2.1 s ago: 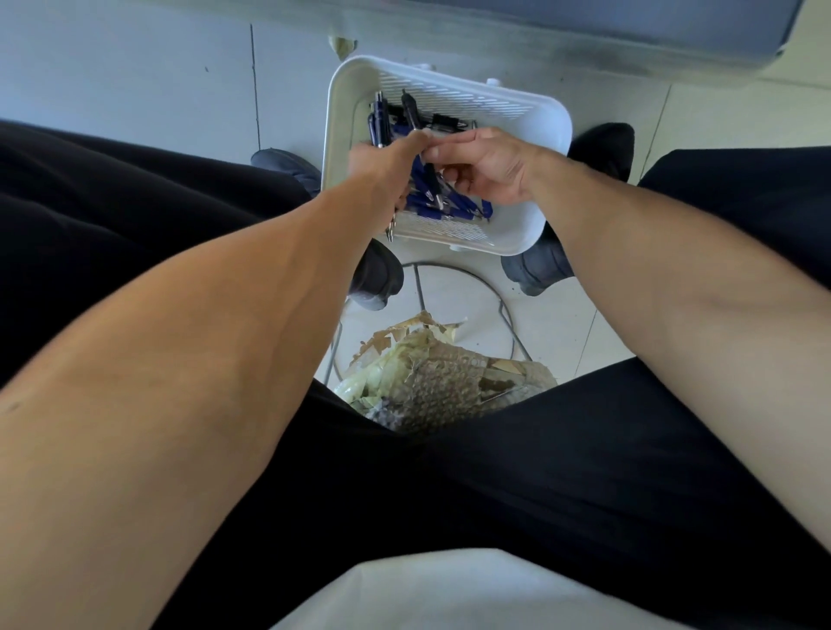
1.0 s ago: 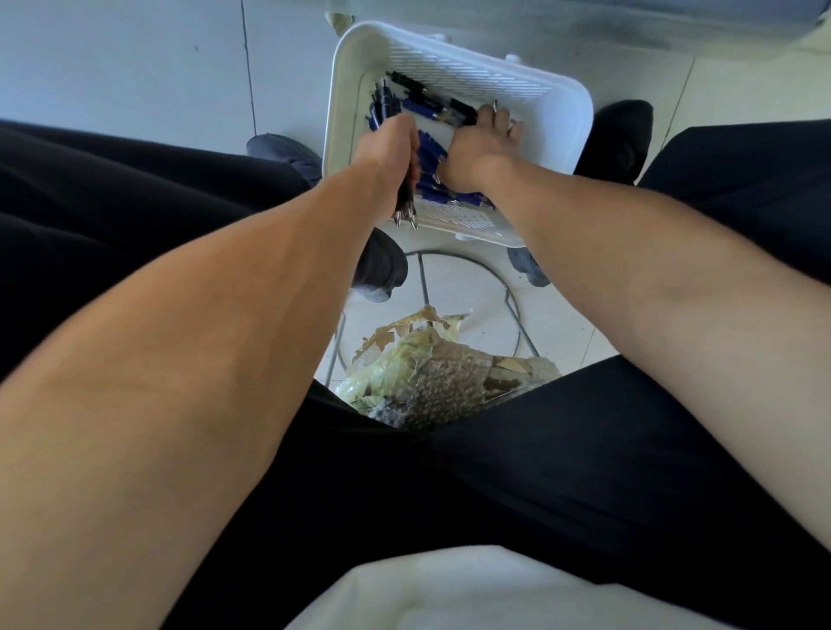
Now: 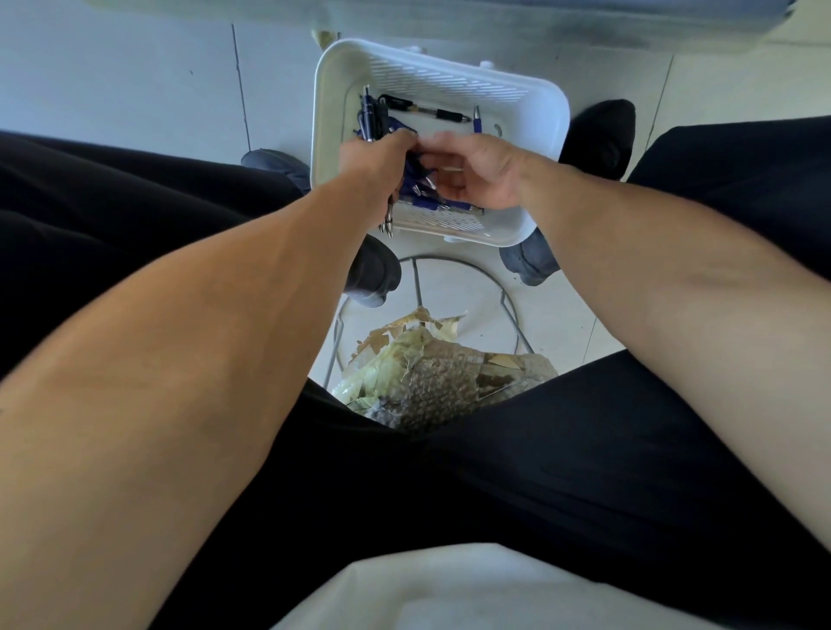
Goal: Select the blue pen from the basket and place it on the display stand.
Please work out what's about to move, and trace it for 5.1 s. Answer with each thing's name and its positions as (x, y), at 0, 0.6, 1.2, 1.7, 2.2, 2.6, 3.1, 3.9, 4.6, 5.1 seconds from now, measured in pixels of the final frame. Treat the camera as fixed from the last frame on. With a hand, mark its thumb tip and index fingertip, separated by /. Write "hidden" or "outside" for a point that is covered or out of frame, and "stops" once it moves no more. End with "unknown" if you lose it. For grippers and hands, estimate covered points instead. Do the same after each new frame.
bunch of black pens: (377, 156) (389, 164) (357, 147) (383, 150) (406, 136) (414, 93) outside hidden hidden hidden
black pen: (426, 110) (414, 112) (397, 155) hidden hidden hidden hidden hidden hidden hidden
left hand: (409, 143)/(397, 156) (404, 169)/(410, 164) (411, 118)/(384, 139) (414, 140)/(402, 140) (449, 107)/(423, 114) (476, 41)/(443, 65) unknown
right hand: (417, 144)/(415, 152) (419, 165)/(438, 144) (408, 200)/(415, 166) (473, 165)/(464, 175) (480, 120)/(468, 117) (540, 53)/(513, 102) outside unknown

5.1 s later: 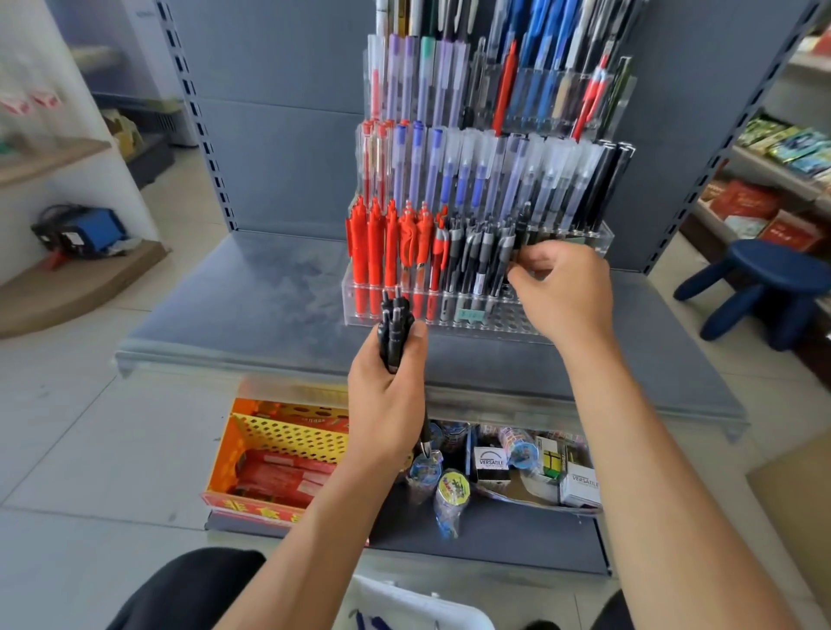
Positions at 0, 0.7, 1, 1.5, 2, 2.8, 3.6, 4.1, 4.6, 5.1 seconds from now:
bunch of black pens: (396, 348) (386, 351) (391, 352) (389, 352) (389, 350) (407, 360) (429, 368) (426, 364) (427, 362) (438, 368)
black pen: hidden (433, 374) (453, 353) (561, 232) (512, 268) hidden hidden hidden hidden hidden
black pen: hidden hidden hidden hidden hidden (417, 345) (525, 263) (530, 259) (519, 271) hidden
left hand: (418, 321)/(406, 364) (429, 325)/(433, 333) (426, 329)/(434, 356) (420, 334)/(430, 349) (422, 333)/(433, 349) (441, 352)/(435, 383) (465, 357)/(457, 389) (452, 349)/(464, 378) (452, 348)/(462, 377) (467, 354)/(478, 382)
right hand: (511, 262)/(506, 256) (432, 386)/(425, 356) (451, 364)/(444, 339) (553, 241)/(571, 229) (507, 274)/(512, 267) (414, 337)/(416, 319) (532, 251)/(537, 217) (544, 246)/(537, 241) (523, 269)/(529, 257) (449, 337)/(444, 334)

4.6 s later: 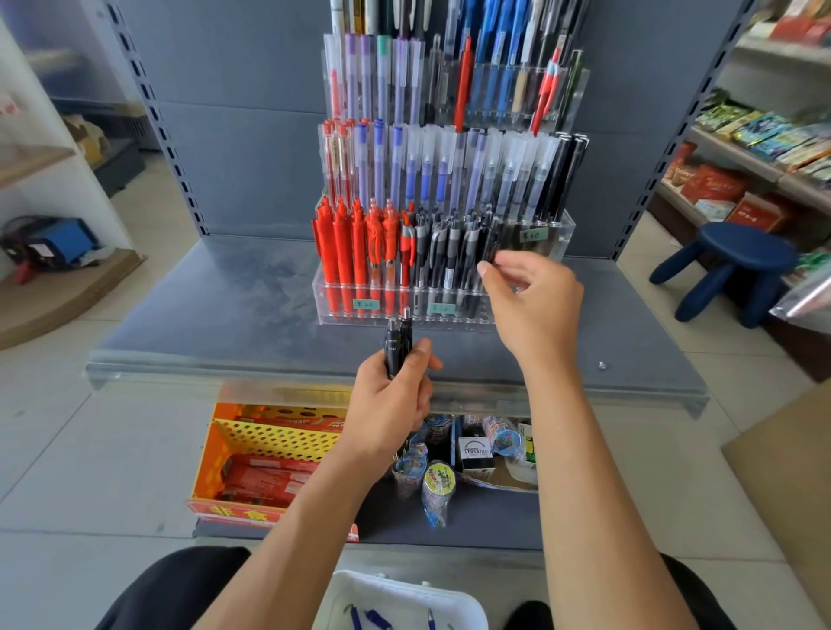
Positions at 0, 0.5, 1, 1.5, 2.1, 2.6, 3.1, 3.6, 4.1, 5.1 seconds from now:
bunch of black pens: (399, 357) (409, 362) (419, 369) (414, 371) (414, 369) (411, 369) (418, 371) hidden hidden hidden
black pen: hidden (420, 353) (435, 327) (534, 215) (494, 246) (494, 254) hidden hidden hidden hidden
black pen: hidden hidden hidden hidden hidden hidden hidden (439, 325) (526, 227) hidden
left hand: (422, 342)/(434, 369) (436, 347)/(448, 373) (448, 354)/(457, 377) (441, 354)/(456, 373) (440, 355)/(454, 375) (439, 355)/(452, 378) (447, 357)/(460, 386) (448, 365)/(464, 386) (459, 376)/(469, 387) (453, 368)/(468, 383)
right hand: (488, 261)/(494, 249) (417, 332)/(413, 328) (431, 317)/(434, 295) (544, 206)/(558, 175) (506, 243)/(505, 220) (501, 255)/(500, 246) (427, 343)/(417, 340) (433, 334)/(436, 309) (535, 222)/(542, 196) (475, 273)/(478, 281)

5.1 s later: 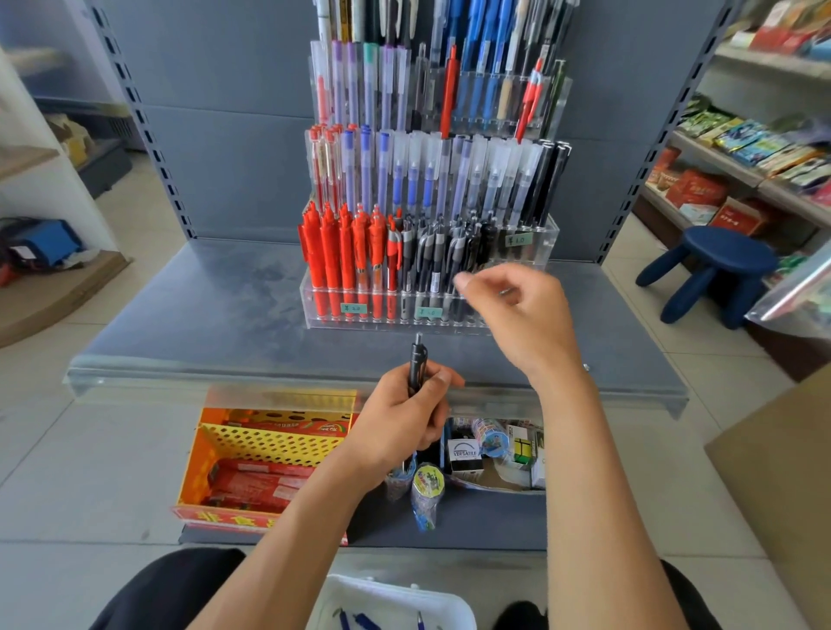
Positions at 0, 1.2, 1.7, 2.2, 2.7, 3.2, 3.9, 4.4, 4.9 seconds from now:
black pen: (415, 387) (516, 239) (503, 249) (485, 275) (473, 277) (474, 277) hidden hidden hidden
left hand: (440, 371)/(455, 385) (452, 370)/(464, 399) (452, 370)/(464, 399) (451, 371)/(464, 399) (452, 370)/(466, 398) (452, 368)/(466, 397) (450, 375)/(462, 400) (422, 400)/(437, 425) (387, 418)/(399, 446)
right hand: (460, 278)/(463, 285) (529, 238)/(536, 230) (512, 252)/(516, 246) (503, 288)/(486, 281) (481, 266)/(485, 268) (480, 274)/(484, 276) (488, 302)/(492, 276) (498, 368)/(495, 345) (470, 439)/(463, 434)

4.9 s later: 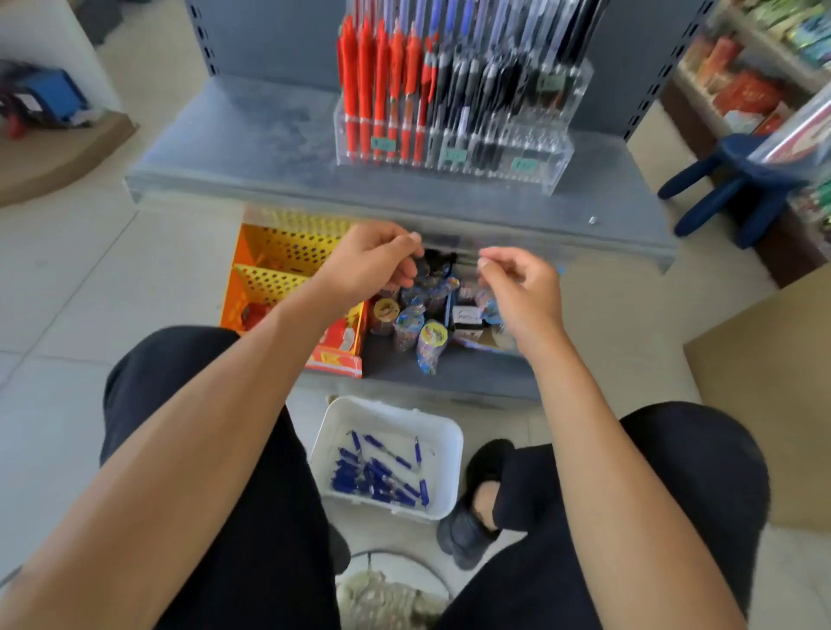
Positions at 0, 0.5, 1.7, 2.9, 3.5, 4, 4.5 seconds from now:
blue pen: (388, 452) (388, 452) (388, 452) (391, 455) (374, 437) hidden hidden
left hand: (412, 232)/(420, 257) (392, 325)/(395, 339) (351, 442)/(365, 442) (350, 447)/(362, 454) (375, 442)/(369, 453) (358, 453)/(364, 454) (358, 459)/(364, 453)
right hand: (481, 262)/(476, 256) (419, 354)/(418, 355) (407, 480)/(407, 467) (375, 491)/(394, 476) (382, 458)/(386, 442) (406, 466)/(402, 469) (408, 492)/(410, 483)

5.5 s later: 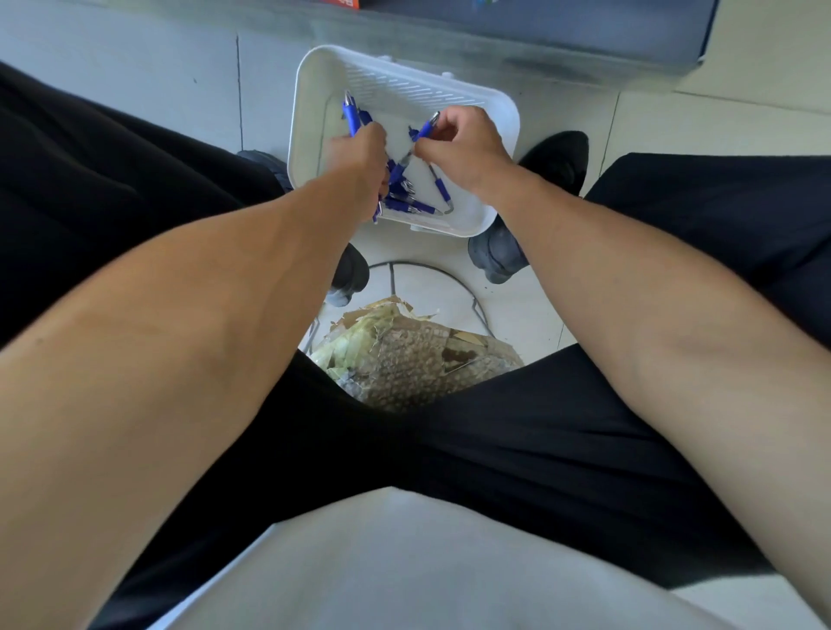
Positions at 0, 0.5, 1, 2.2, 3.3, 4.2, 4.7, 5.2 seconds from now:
bunch of blue pens: (364, 156) (367, 154) (359, 152) (367, 157) (372, 148) (394, 153) (386, 161) (370, 145)
blue pen: (413, 148) (389, 124) (386, 106) hidden hidden hidden hidden hidden
blue pen: (434, 175) (434, 175) (434, 175) (427, 161) (372, 137) hidden hidden hidden
blue pen: hidden hidden hidden hidden hidden (399, 145) (396, 152) (394, 126)
left hand: (380, 150)/(379, 151) (379, 141)/(395, 143) (380, 148)/(388, 143) (376, 165)/(375, 158) (395, 135)/(388, 153) (412, 160)/(404, 162) (401, 171)/(386, 169) (385, 155)/(371, 152)
right hand: (416, 149)/(427, 149) (386, 118)/(387, 119) (393, 111)/(385, 101) (429, 195)/(427, 178) (394, 185)/(391, 160) (406, 139)/(402, 130) (413, 144)/(403, 137) (434, 103)/(432, 94)

